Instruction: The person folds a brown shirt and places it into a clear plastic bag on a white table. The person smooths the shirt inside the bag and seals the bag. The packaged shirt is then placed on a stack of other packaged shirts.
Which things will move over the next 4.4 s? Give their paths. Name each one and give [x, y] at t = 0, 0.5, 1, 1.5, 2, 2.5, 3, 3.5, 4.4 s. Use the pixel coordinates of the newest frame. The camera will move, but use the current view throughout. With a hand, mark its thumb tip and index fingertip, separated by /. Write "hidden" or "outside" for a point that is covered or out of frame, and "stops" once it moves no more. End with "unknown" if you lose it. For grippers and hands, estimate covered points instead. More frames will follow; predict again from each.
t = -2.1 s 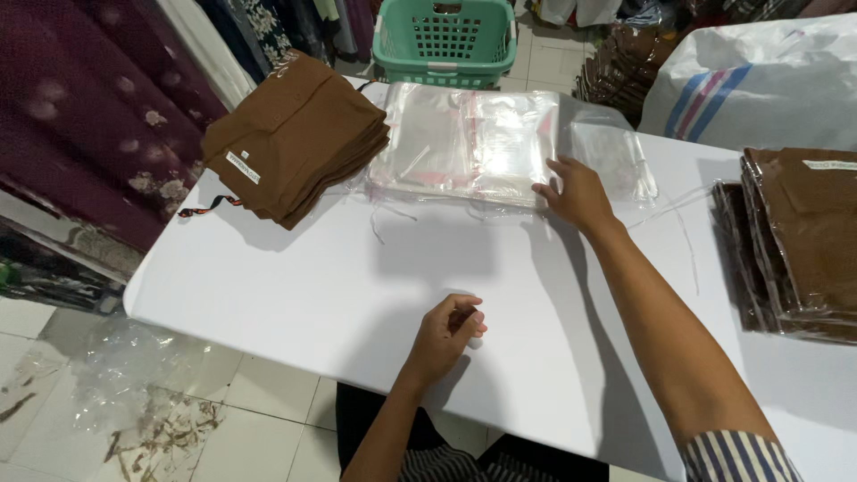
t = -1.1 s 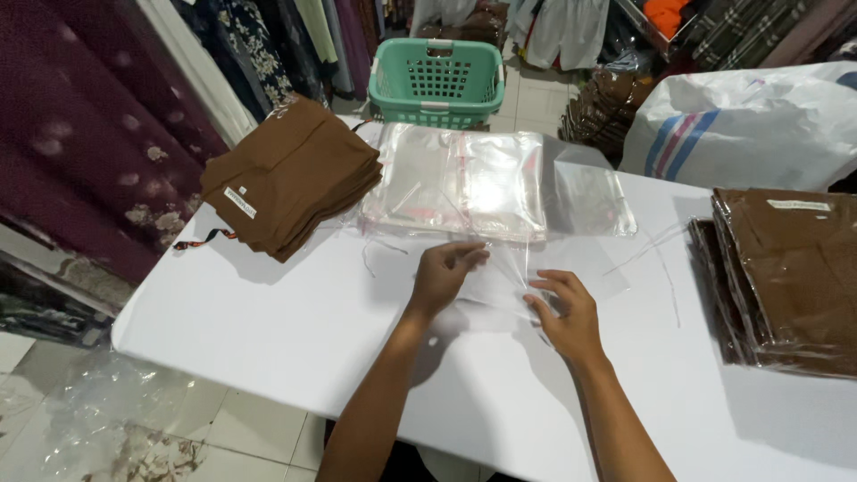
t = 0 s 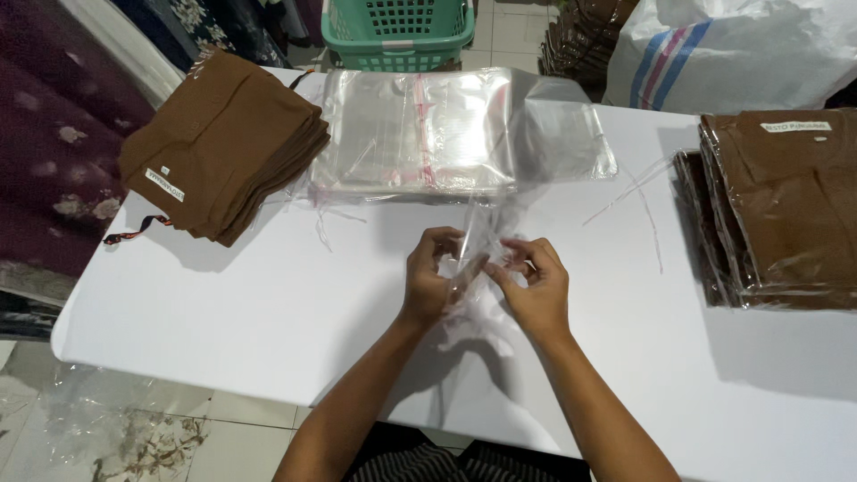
clear plastic bag: [479, 254] [483, 255] [469, 254] [449, 258] [442, 244] [416, 243] [393, 244] [390, 251] [390, 286]
left hand: [486, 258]/[462, 237] [458, 239]/[431, 232] [448, 302]/[408, 312] [476, 250]/[471, 206] [467, 180]/[446, 157] [445, 180]/[432, 156] [421, 158]/[359, 140] [426, 162]/[411, 138] [428, 176]/[387, 150]
right hand: [485, 266]/[504, 240] [503, 253]/[546, 286] [520, 258]/[518, 245] [513, 272]/[489, 252] [502, 275]/[485, 259] [474, 277]/[471, 257] [461, 290]/[453, 267] [451, 302]/[441, 276] [437, 329]/[423, 307]

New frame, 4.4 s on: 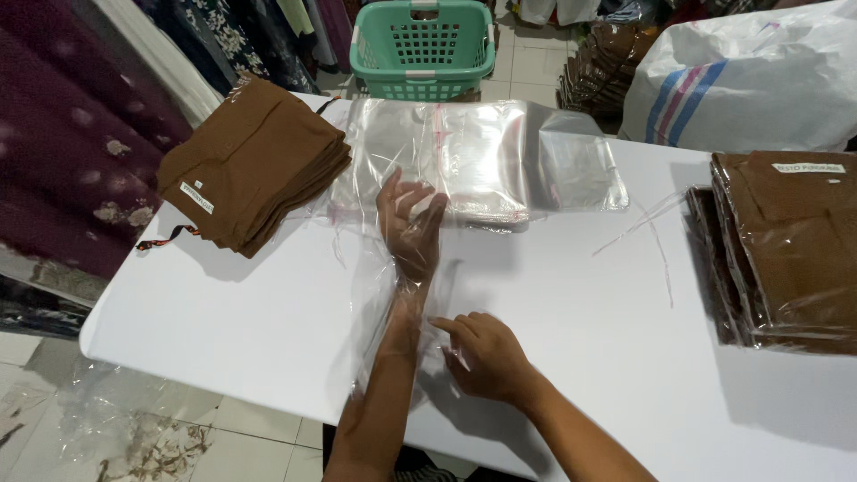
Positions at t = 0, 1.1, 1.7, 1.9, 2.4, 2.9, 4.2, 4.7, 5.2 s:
clear plastic bag: [402, 301] [457, 304] [467, 303] [456, 300] [472, 301] [460, 312] [503, 316] [346, 320] [524, 341]
left hand: [444, 197]/[406, 172] [494, 234]/[436, 174] [486, 228]/[481, 203] [504, 234]/[493, 210] [501, 239]/[464, 192] [523, 268]/[487, 208] [469, 349]/[465, 306] [268, 310]/[278, 301] [249, 188]/[291, 202]
right hand: [446, 346]/[433, 324] [547, 262]/[542, 261] [557, 258]/[552, 260] [543, 263]/[538, 265] [544, 268]/[534, 260] [550, 266]/[545, 271] [598, 257]/[594, 263] [503, 209]/[506, 201] [290, 112]/[311, 97]

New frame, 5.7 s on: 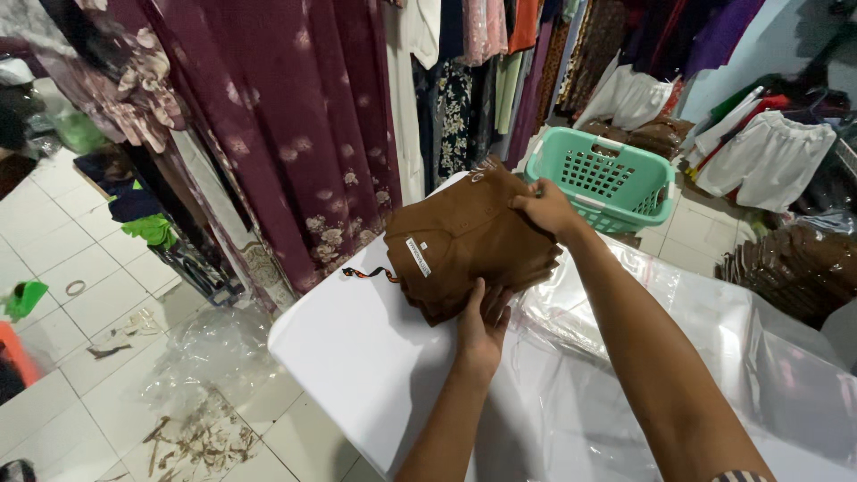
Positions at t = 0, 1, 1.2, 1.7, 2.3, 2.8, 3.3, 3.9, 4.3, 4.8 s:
brown polo shirt: [469, 234] [521, 330] [561, 436] outside outside outside outside outside outside outside
left hand: [481, 274]/[490, 285] [502, 320]/[475, 305] [519, 419]/[513, 380] outside [510, 435]/[571, 426] [491, 446]/[530, 418] outside/[631, 451] outside outside outside
right hand: [504, 203]/[519, 199] [560, 349]/[582, 302] outside/[659, 433] outside outside outside outside outside outside outside

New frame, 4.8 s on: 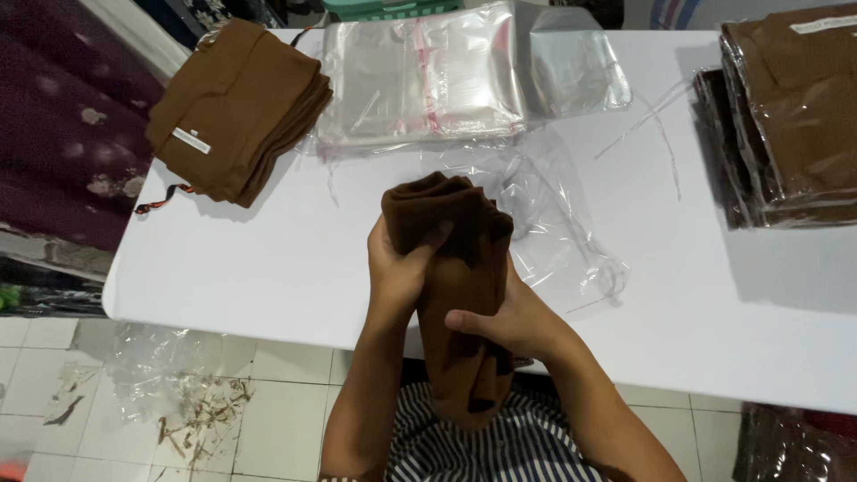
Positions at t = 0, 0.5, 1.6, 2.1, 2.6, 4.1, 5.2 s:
clear plastic bag: [536, 221] [515, 206] [501, 202] [543, 189] [536, 166] [537, 187] [528, 214]
brown polo shirt: [458, 295] [638, 260] [602, 313] [535, 344] [542, 295] [519, 210] [503, 200]
left hand: [457, 224]/[438, 202] [534, 250]/[538, 230] [450, 199]/[414, 173] [492, 180]/[502, 172] [471, 187]/[485, 176] [496, 253]/[521, 238] [493, 290]/[503, 285]
right hand: [435, 317]/[469, 228] [614, 291]/[629, 251] [592, 336]/[592, 301] [536, 368]/[519, 291] [550, 308]/[540, 246] [529, 252]/[543, 199] [509, 212]/[534, 162]

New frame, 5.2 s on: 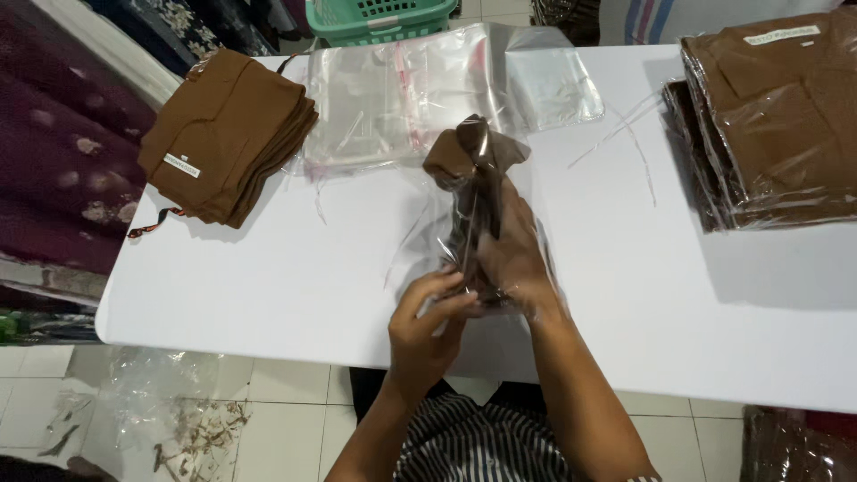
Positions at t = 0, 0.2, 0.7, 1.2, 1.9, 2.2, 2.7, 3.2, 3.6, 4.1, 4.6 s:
clear plastic bag: [489, 225] [498, 234] [485, 249] [465, 262] [463, 252] [460, 253] [468, 254] [485, 261] [492, 251] [483, 255] [477, 251]
brown polo shirt: [479, 214] [489, 211] [465, 222] [451, 241] [470, 220] [475, 228] [468, 220] [478, 232] [477, 234] stops
left hand: [470, 301]/[478, 296] [459, 334]/[470, 333] [448, 352]/[445, 315] [336, 141]/[407, 136] [337, 160]/[373, 154] [358, 127]/[354, 124] [347, 124]/[410, 112] [447, 264]/[439, 259] [419, 263]/[436, 265] [413, 248]/[413, 251] [413, 185]/[404, 196]
right hand: [487, 225]/[506, 176] [482, 204]/[507, 169] [470, 232]/[462, 179] [486, 268]/[448, 201] [465, 249]/[489, 183] [487, 266]/[498, 192] [472, 264]/[479, 199] [493, 245]/[485, 182] [453, 218]/[498, 181] [469, 250]/[474, 206] [424, 248]/[424, 208]

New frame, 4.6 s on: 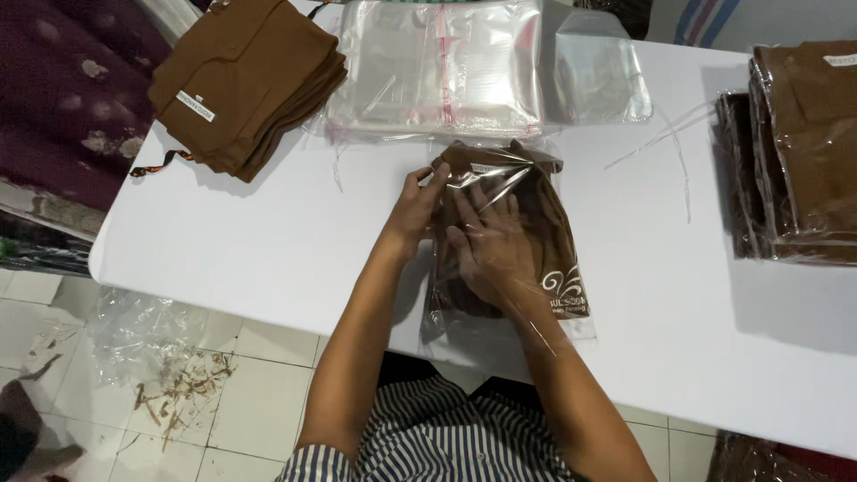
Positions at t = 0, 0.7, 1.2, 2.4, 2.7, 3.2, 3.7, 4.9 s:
clear plastic bag: [503, 244] [510, 245] [510, 243] [515, 232] [519, 232] [524, 228] stops
brown polo shirt: [502, 230] [507, 231] [511, 230] [517, 223] [519, 223] [525, 219] [524, 227] [530, 224]
left hand: [448, 164]/[431, 173] [455, 170]/[443, 153] [462, 154]/[457, 147] [467, 146]/[466, 138] [469, 158]/[456, 138] [469, 156]/[470, 137] [473, 158]/[465, 148] [459, 256]/[455, 236]
right hand: [448, 233]/[454, 190] [474, 225]/[518, 188] [466, 265]/[510, 209] [555, 164]/[574, 159] [574, 157]/[577, 148] [551, 167]/[565, 155] [589, 161]/[595, 166] [582, 256]/[590, 245]

